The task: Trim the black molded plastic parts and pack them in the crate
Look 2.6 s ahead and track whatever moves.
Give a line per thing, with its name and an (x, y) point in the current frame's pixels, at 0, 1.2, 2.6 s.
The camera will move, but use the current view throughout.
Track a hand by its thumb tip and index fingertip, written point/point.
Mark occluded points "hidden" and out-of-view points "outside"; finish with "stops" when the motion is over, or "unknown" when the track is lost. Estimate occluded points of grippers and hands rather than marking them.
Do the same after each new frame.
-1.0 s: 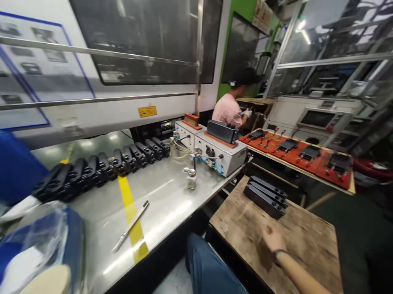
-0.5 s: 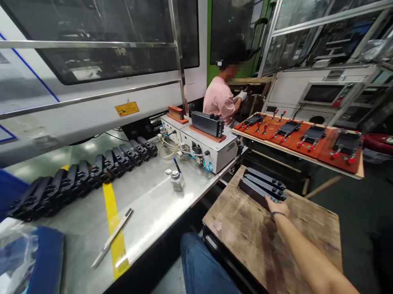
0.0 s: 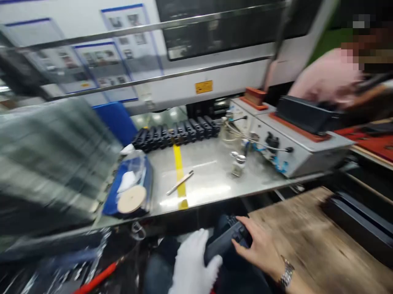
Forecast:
black molded plastic part: (225, 240) hidden outside
metal trimming knife: (180, 183) (160, 286) (155, 293)
right hand: (233, 239)/(234, 221) (186, 272)/(170, 272) (156, 291)/outside

